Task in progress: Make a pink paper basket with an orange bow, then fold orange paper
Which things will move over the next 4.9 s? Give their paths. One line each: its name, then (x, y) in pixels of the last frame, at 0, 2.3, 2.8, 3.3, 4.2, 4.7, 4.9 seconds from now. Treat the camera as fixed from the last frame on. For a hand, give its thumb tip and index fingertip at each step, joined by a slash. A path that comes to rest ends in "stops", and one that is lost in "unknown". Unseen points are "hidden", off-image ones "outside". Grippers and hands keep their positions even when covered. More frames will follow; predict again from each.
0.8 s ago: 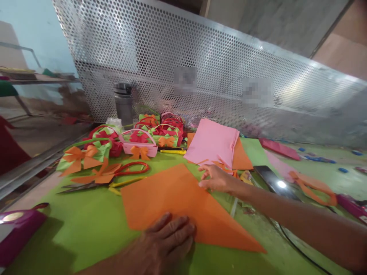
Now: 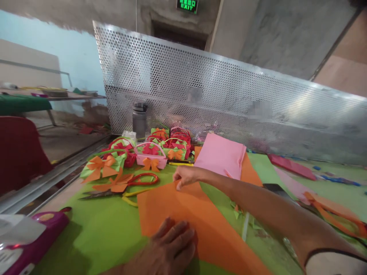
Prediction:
orange paper sheet: (186, 214) (186, 200) (184, 205) (184, 206) (189, 206) stops
left hand: (186, 257)/(194, 245) (164, 199)/(160, 198) unknown
right hand: (173, 189)/(176, 184) (211, 210)/(204, 198) (213, 212)/(210, 201) (213, 214)/(208, 202) (213, 213)/(210, 193) (212, 211)/(209, 197) (212, 212)/(209, 199)

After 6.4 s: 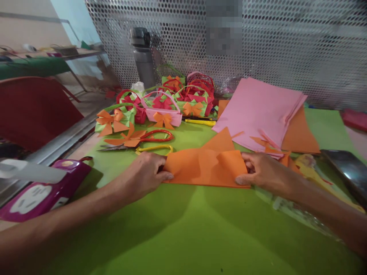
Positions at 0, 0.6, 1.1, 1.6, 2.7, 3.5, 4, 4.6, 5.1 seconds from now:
left hand: (172, 175)/(160, 178) (171, 171)/(159, 177) (170, 172)/(159, 177) (171, 171)/(162, 176) (168, 172)/(166, 162) (172, 184)/(208, 182) (172, 185)/(204, 181) (170, 189)/(184, 181) (158, 191)/(168, 182)
right hand: (237, 177)/(235, 170) (239, 177)/(237, 171) (239, 179)/(240, 171) (240, 180)/(237, 168) (239, 176)/(234, 153) (241, 192)/(209, 179) (236, 195)/(210, 181) (249, 198)/(229, 187) (263, 203)/(249, 199)

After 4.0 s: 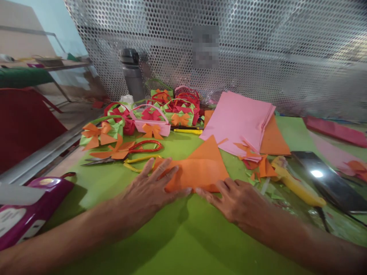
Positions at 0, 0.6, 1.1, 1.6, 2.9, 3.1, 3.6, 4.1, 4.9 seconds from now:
orange paper sheet: (196, 171) (196, 171) (194, 171) (193, 172) (189, 177) (190, 178) (181, 173) (181, 172) (186, 173)
left hand: (162, 195)/(192, 189) (160, 200)/(173, 190) (148, 204)/(158, 193) (133, 208)/(143, 209) outside/(196, 205) outside/(195, 205) (207, 273)/(193, 200) (206, 259)/(193, 200) (201, 249)/(193, 199)
right hand: (223, 200)/(198, 188) (235, 201)/(217, 192) (248, 205)/(236, 203) (250, 209)/(241, 215) (218, 219)/(202, 203) (227, 216)/(211, 205) (210, 189)/(212, 192) (199, 195)/(210, 194) (234, 187)/(242, 186)

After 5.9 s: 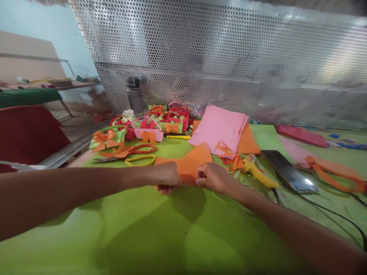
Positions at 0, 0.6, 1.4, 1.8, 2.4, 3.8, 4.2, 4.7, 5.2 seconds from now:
orange paper sheet: (188, 165) (186, 167) (182, 168) (201, 157) (180, 165) (179, 163) (178, 164) (179, 164) (177, 167)
yellow and black utility knife: (178, 137) (178, 137) (178, 137) (178, 137) (178, 137) (175, 138) (184, 136) (209, 140) (228, 167)
left hand: (188, 187)/(175, 191) (180, 185)/(169, 190) (149, 181)/(134, 190) (200, 173)/(194, 175) (193, 201)/(196, 174) (197, 202)/(196, 176) (196, 200)/(196, 175) (194, 198)/(195, 175) (188, 183)/(190, 185)
right hand: (199, 183)/(201, 184) (199, 183)/(202, 184) (199, 183)/(201, 185) (199, 183)/(200, 183) (198, 180)/(198, 182) (178, 140)/(178, 135) (190, 136)/(190, 130) (216, 147)/(217, 134) (242, 182)/(232, 168)

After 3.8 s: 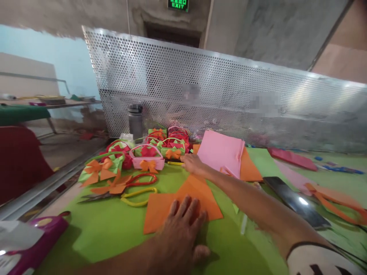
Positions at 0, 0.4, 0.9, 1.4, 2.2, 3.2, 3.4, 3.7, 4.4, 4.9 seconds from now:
orange paper sheet: (186, 197) (185, 199) (186, 199) (184, 203) (183, 203) (184, 212) (181, 220) stops
yellow and black utility knife: (177, 163) (187, 163) (216, 170) (243, 204) (253, 214) (252, 233) (248, 234) (252, 235) (253, 238) (249, 240)
left hand: (214, 255)/(206, 213) (212, 252)/(206, 212) (209, 247)/(205, 212) (199, 225)/(200, 227) (194, 223)/(194, 213) (187, 224)/(187, 219) (195, 224)/(202, 217) (200, 238)/(209, 218) (206, 233)/(211, 221) (203, 231)/(212, 219)
right hand: (181, 167)/(180, 160) (194, 163)/(193, 157) (224, 178)/(224, 163) (259, 222)/(245, 202) (280, 231)/(258, 211) (274, 242)/(251, 222) (268, 242)/(249, 223) (272, 243)/(252, 226) (277, 246)/(255, 228) (270, 249)/(249, 229)

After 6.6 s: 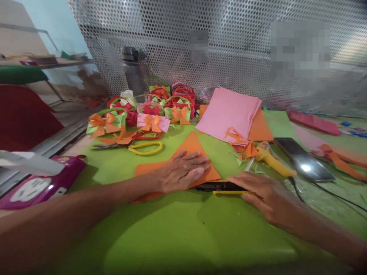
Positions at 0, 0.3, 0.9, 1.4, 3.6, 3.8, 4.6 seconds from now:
orange paper sheet: (182, 165) (181, 165) (180, 167) (179, 166) (179, 174) (181, 173) (190, 169)
yellow and black utility knife: (222, 188) (214, 188) (201, 194) (189, 196) (210, 197) (232, 153) (211, 136)
left hand: (203, 170)/(210, 167) (205, 168)/(210, 166) (207, 168)/(210, 164) (206, 168)/(210, 166) (191, 158)/(191, 150) unknown
right hand: (242, 192)/(224, 180) (236, 192)/(217, 179) (222, 197)/(204, 186) (209, 197)/(190, 186) (244, 198)/(221, 185) (247, 164)/(235, 150) (213, 140)/(210, 145)

